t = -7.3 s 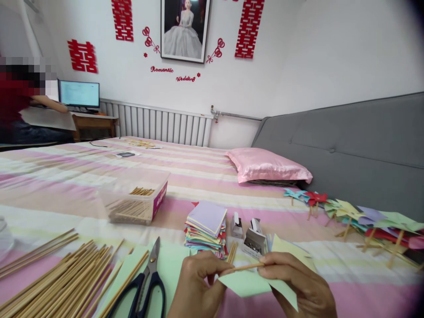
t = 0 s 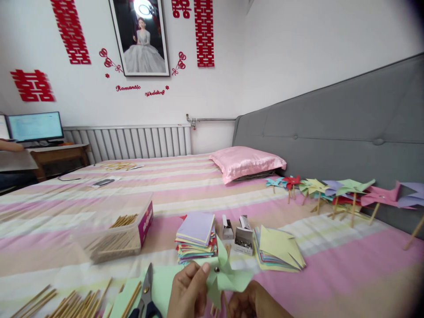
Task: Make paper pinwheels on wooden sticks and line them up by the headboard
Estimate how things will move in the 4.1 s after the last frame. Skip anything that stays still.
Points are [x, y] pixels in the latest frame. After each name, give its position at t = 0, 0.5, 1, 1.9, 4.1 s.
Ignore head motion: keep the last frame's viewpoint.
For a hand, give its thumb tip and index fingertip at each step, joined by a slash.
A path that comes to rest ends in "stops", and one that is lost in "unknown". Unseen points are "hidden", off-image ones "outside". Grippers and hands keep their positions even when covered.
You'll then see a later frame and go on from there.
light green paper pinwheel on a wooden stick: [217, 271] [218, 274] [218, 267] [224, 252] [234, 255]
left hand: [206, 262]/[200, 298] [209, 260]/[199, 295] [206, 259]/[208, 271] [221, 274]/[212, 249] [223, 276]/[220, 260]

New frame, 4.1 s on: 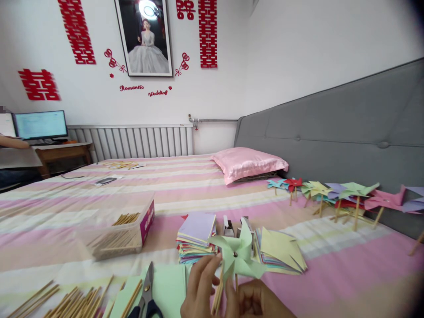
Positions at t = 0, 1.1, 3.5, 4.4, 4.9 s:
light green paper pinwheel on a wooden stick: [235, 255] [259, 239] [243, 233] [247, 231] [238, 238]
left hand: [224, 276]/[221, 260] [243, 278]/[247, 286] [241, 278]/[244, 288] [246, 280]/[255, 290] [232, 268]/[228, 272]
right hand: outside [242, 269]/[239, 278] [268, 251]/[265, 245] [242, 273]/[241, 285] [236, 283]/[237, 295]

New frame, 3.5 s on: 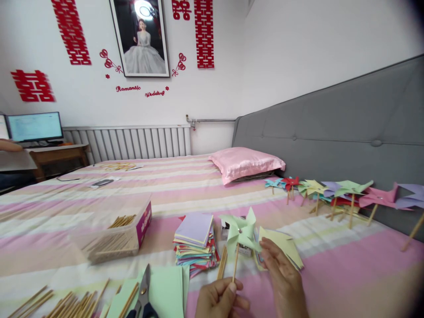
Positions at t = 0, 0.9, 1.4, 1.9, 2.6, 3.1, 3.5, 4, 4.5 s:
light green paper pinwheel on a wooden stick: [240, 233] [243, 231] [234, 239] [226, 249] [228, 236] [222, 243] [227, 246] stops
left hand: [237, 279]/[241, 289] [242, 281]/[252, 291] [228, 269]/[225, 273] [230, 272]/[225, 290] [236, 278]/[233, 284] [236, 278]/[238, 292] [230, 279]/[232, 286] [229, 279]/[232, 286] [233, 278]/[232, 287]
right hand: [264, 251]/[262, 245] [238, 274]/[237, 286] [232, 284]/[233, 297] [228, 295]/[231, 307] [235, 282]/[235, 292] [231, 287]/[232, 300] [239, 277]/[237, 283] [243, 268]/[245, 278] [249, 262]/[251, 272]

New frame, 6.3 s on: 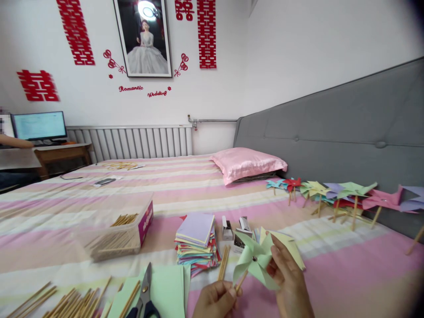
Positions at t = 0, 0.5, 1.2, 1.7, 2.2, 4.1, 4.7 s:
light green paper pinwheel on a wooden stick: [254, 261] [251, 257] [240, 244] [246, 247] [238, 244] [256, 258] [242, 238]
left hand: [241, 287]/[240, 298] [239, 285]/[239, 295] [230, 274]/[231, 284] [236, 282]/[238, 288] [229, 274]/[230, 281] [245, 289]/[241, 297] [251, 283]/[247, 287]
right hand: [270, 248]/[269, 236] [269, 248]/[268, 235] [256, 254]/[255, 256] [241, 269]/[247, 271] [270, 248]/[268, 236] [256, 254]/[253, 249] [284, 248]/[276, 238]

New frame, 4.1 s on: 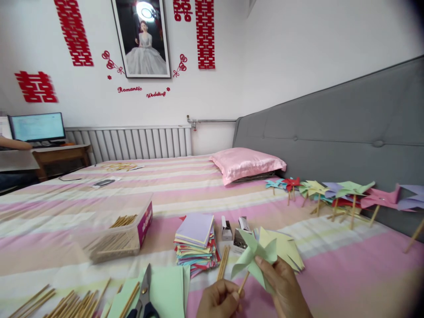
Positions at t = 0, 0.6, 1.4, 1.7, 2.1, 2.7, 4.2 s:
light green paper pinwheel on a wooden stick: [255, 258] [242, 239] [245, 251] [252, 255] [247, 257] [243, 252] [250, 244]
left hand: [244, 289]/[241, 298] [250, 283]/[247, 287] [249, 309]/[255, 305] outside/[261, 315] outside outside [252, 317]/outside
right hand: [255, 254]/[252, 249] [283, 248]/[275, 238] [250, 302]/[241, 291] [254, 301]/[246, 290] [249, 302]/[246, 299] [246, 303]/[246, 306] [246, 302]/[246, 305]

